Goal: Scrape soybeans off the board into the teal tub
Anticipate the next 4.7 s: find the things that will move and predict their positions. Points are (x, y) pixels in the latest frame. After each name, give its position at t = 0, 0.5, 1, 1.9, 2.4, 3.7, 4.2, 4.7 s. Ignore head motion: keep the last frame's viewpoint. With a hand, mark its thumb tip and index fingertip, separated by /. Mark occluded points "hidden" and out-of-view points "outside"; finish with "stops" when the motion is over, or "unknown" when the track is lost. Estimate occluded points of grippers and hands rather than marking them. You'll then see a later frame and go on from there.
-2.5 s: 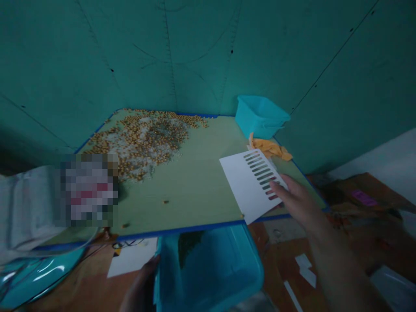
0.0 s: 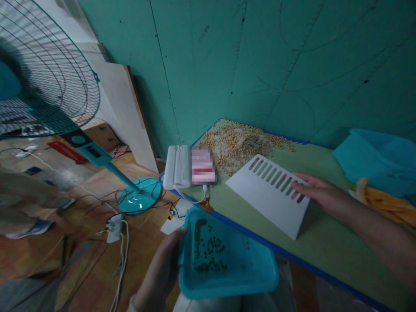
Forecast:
white slotted plastic scraper: hidden (272, 153) (262, 157) (259, 164) (260, 188) (253, 169) (250, 173) (257, 186)
teal plastic tub: (226, 257) (246, 270) (249, 267) (237, 261) (238, 259) (238, 263) (235, 260) (241, 265)
left hand: (191, 231)/(197, 238) (205, 240)/(209, 245) (207, 239)/(214, 242) (200, 236)/(207, 236) (199, 236)/(203, 238) (202, 240)/(208, 238) (198, 241)/(205, 239) unknown

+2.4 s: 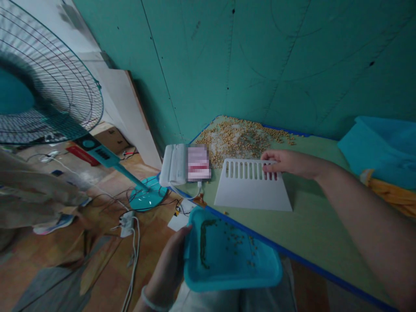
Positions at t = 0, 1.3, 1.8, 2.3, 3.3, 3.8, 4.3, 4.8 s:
white slotted plastic scraper: (253, 184) (243, 165) (241, 169) (246, 182) (264, 145) stops
teal plastic tub: (231, 252) (231, 255) (228, 252) (234, 258) (247, 269) (242, 269) (248, 275) (245, 273)
right hand: (262, 170)/(263, 168) (259, 156)/(254, 154) (258, 161)/(252, 159) (262, 173)/(255, 171) (284, 137)/(280, 136) stops

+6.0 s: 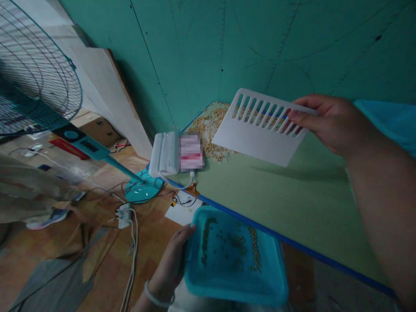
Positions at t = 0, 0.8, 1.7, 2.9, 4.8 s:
white slotted plastic scraper: (263, 127) (262, 126) (264, 126) (251, 139) (251, 141)
teal plastic tub: (235, 257) (237, 259) (239, 263) (242, 264) hidden
left hand: (200, 229)/(205, 229) (204, 230)/(208, 225) (204, 230)/(210, 229) (192, 250)/(188, 239) unknown
right hand: (286, 116)/(282, 115) (287, 116)/(282, 115) (287, 115)/(283, 116) (267, 129)/(266, 132) (267, 128)/(264, 129)

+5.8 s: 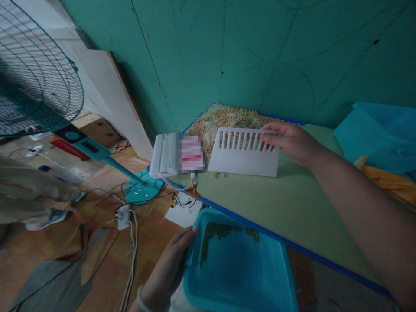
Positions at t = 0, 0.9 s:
white slotted plastic scraper: (245, 152) (240, 183)
right hand: (259, 137)/(258, 139) (255, 171)/(254, 169)

